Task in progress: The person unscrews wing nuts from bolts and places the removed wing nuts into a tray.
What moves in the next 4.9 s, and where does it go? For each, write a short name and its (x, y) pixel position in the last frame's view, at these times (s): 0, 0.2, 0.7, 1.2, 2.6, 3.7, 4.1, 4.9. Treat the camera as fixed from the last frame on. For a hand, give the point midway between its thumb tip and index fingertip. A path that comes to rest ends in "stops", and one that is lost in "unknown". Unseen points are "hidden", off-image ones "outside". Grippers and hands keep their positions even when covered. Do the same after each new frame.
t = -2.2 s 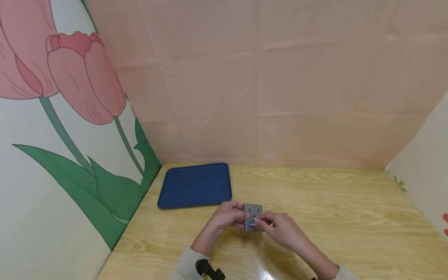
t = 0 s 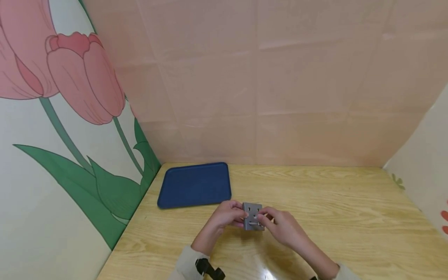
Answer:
right hand: (266, 217) (266, 218) (264, 224) (265, 226) (264, 226) (264, 226) (263, 220) (267, 219)

